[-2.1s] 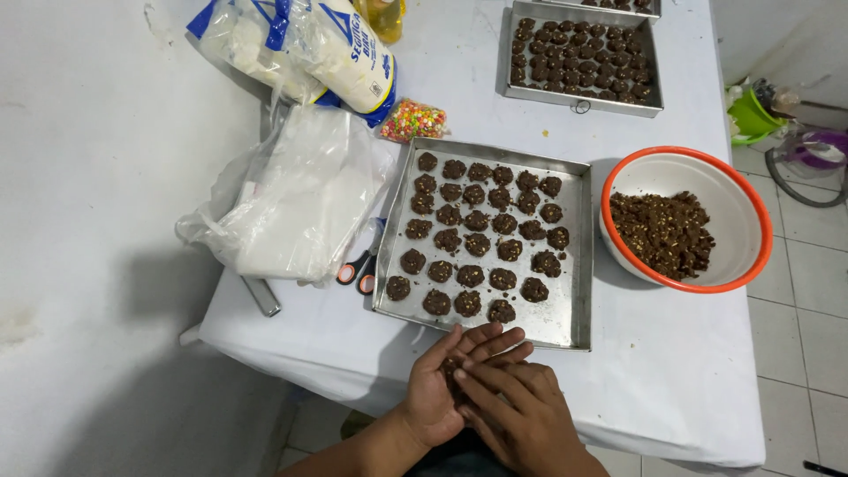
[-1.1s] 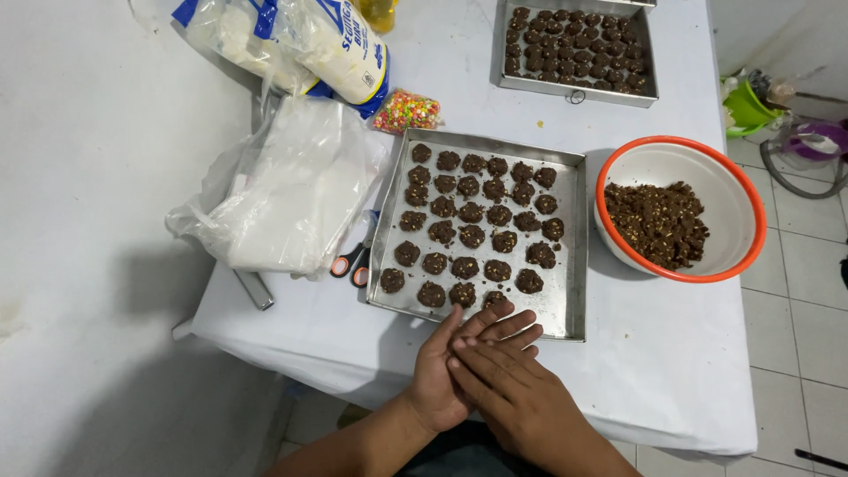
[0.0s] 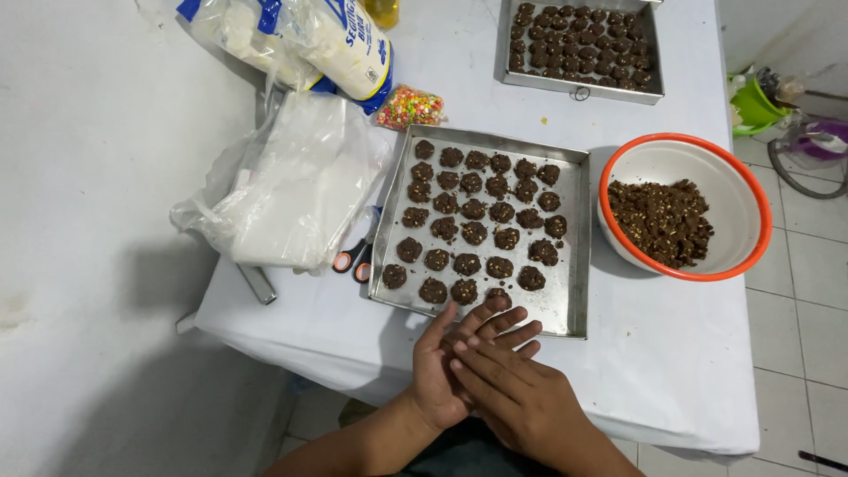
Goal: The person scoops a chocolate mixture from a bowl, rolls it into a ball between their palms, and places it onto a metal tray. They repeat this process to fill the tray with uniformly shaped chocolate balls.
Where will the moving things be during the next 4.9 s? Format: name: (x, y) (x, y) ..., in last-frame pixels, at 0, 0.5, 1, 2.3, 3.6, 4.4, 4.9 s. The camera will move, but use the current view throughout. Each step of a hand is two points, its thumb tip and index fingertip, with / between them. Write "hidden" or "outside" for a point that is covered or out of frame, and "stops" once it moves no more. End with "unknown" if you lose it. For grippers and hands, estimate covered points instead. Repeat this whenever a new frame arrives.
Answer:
chocolate dough ball: hidden hidden (453, 352) (434, 332) (502, 402) (493, 290) (572, 254)
left hand: (454, 302)/(502, 305) (441, 298)/(489, 300) (423, 292)/(479, 292) (418, 283)/(466, 281) (498, 319)/(533, 423) (449, 226)/(522, 221) (484, 224)/(516, 223)
right hand: (466, 398)/(454, 367) (457, 407)/(448, 361) (466, 407)/(484, 353) (512, 364)/(512, 328) (524, 316)/(488, 296) (525, 316)/(518, 298) (513, 295)/(513, 266)

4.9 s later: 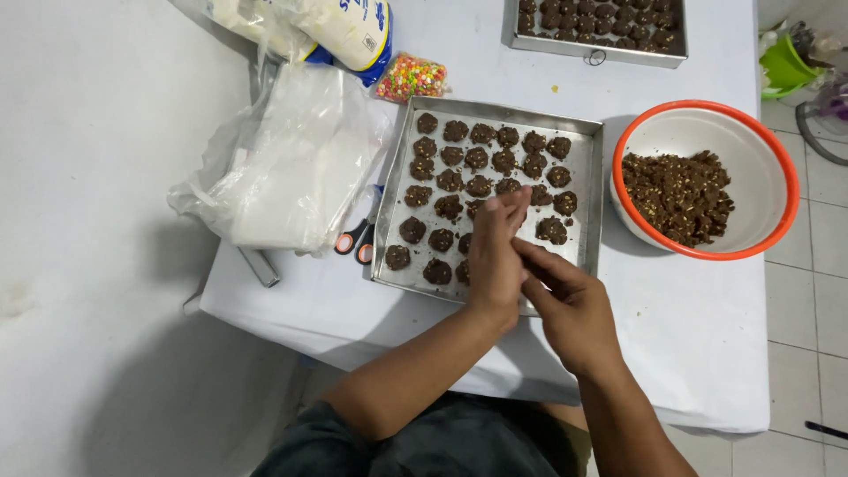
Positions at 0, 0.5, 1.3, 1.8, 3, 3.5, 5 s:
chocolate dough ball: (583, 233) (658, 199) hidden hidden hidden hidden hidden
left hand: (490, 203)/(524, 200) (636, 183)/(642, 153) (478, 209)/(479, 188) (414, 204)/(420, 183) (389, 205)/(404, 197) (385, 204)/(398, 195) (382, 205)/(397, 196)
right hand: (520, 275)/(520, 245) (673, 212)/(679, 182) (710, 193)/(701, 186) (732, 218)/(740, 174) (733, 192)/(693, 144) (730, 183)/(715, 167) (733, 203)/(737, 198)

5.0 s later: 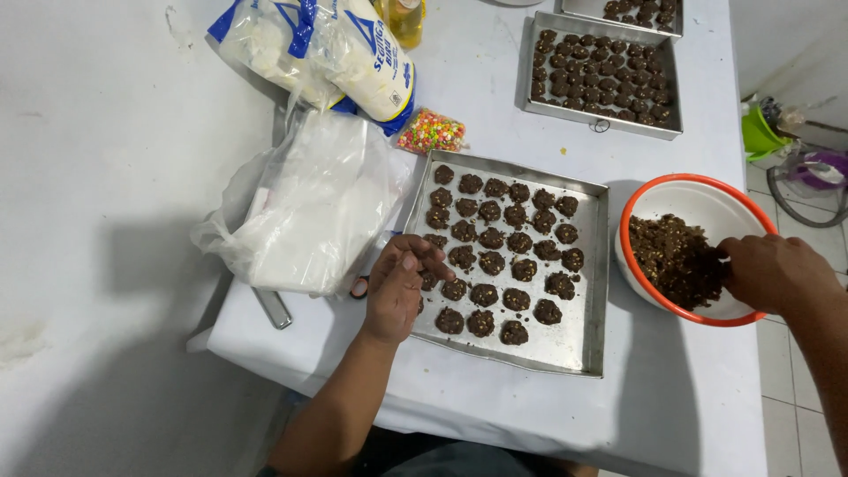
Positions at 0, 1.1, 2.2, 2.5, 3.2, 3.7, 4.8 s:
left hand: (412, 259)/(426, 251) (434, 293)/(451, 288) (439, 321)/(457, 306) (431, 324)/(454, 311) (427, 326)/(450, 313) (433, 325)/(455, 314) (470, 326)/(488, 317)
right hand: (732, 269)/(734, 264) (694, 260)/(712, 255) (702, 273)/(685, 252) (702, 277)/(687, 249) (700, 281)/(689, 256) (701, 272)/(694, 264) (726, 237)/(725, 226)

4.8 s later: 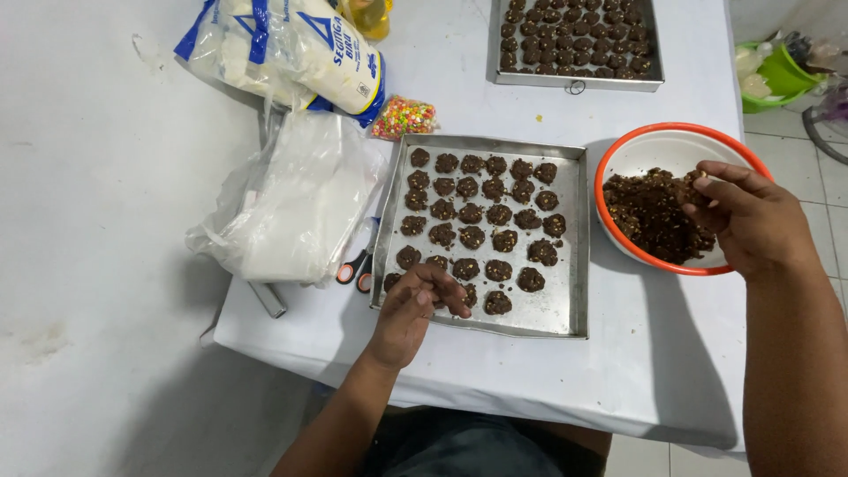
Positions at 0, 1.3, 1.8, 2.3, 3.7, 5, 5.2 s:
chocolate dough ball: (693, 192) (702, 208) (699, 197) (693, 207) (498, 306) (455, 356) (458, 365)
left hand: (429, 294)/(451, 285) (470, 284)/(486, 281) (456, 315)/(469, 316) (478, 292)/(489, 295) (457, 273)/(501, 260) (409, 296)/(468, 261) (413, 305)/(474, 268)
right hand: (701, 181)/(701, 170) (708, 188)/(709, 192) (713, 180)/(709, 182) (706, 193)/(704, 187) (510, 318)/(488, 287) (456, 368)/(454, 341) (457, 378)/(453, 348)

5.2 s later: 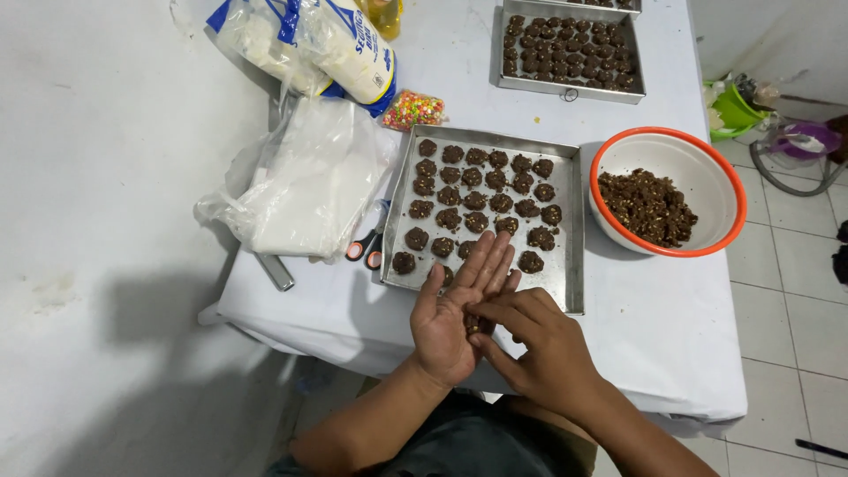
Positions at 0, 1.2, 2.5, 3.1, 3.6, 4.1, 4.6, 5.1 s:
chocolate dough ball: (477, 323) (467, 299) (453, 295) (488, 290) (483, 282) (484, 289) (495, 276) (496, 283)
left hand: (438, 265)/(494, 234) (423, 240)/(482, 212) (405, 242)/(462, 227) (453, 228)/(514, 209) (448, 233)/(511, 215) (445, 232)/(504, 219) (448, 216)/(512, 191) (464, 217)/(524, 201)
right hand: (473, 338)/(471, 309) (468, 354)/(464, 307) (642, 188)/(645, 180) (496, 279)/(486, 273) (488, 295)/(483, 287) (486, 300)/(478, 284) (502, 312)/(509, 266) (515, 301)/(516, 255)

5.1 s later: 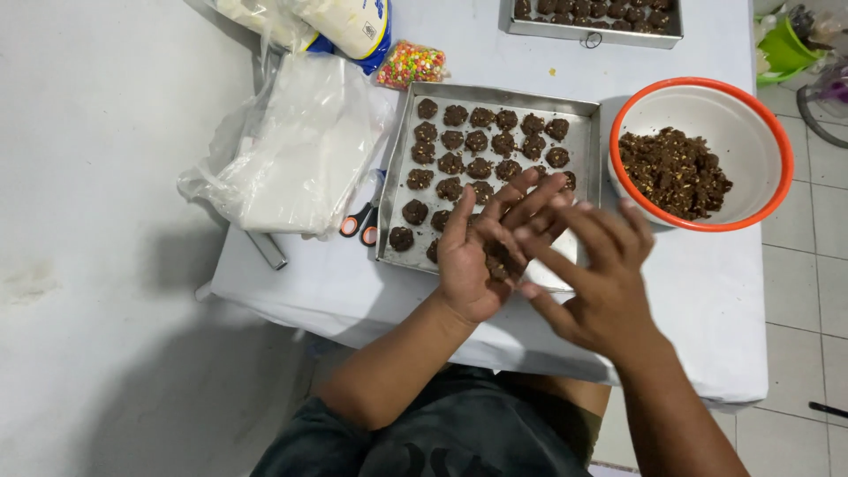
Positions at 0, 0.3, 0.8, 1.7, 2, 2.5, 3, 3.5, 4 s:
chocolate dough ball: (498, 264) (453, 279) (446, 297) (451, 298) (452, 299) (464, 244) (492, 239) (501, 237) (502, 245)
left hand: (463, 190)/(532, 171) (442, 224)/(489, 222) (439, 248)/(486, 247) (441, 253)/(487, 247) (441, 254)/(489, 248) (412, 186)/(471, 158) (437, 175)/(510, 146) (444, 179)/(516, 149) (448, 179)/(529, 147)
right hand: (517, 288)/(519, 236) (734, 158)/(725, 132) (716, 160)/(716, 150) (716, 156)/(704, 146) (715, 142)/(726, 128) (656, 154)/(675, 151) (517, 246)/(527, 230) (504, 251)/(503, 242) (496, 263)/(500, 216)

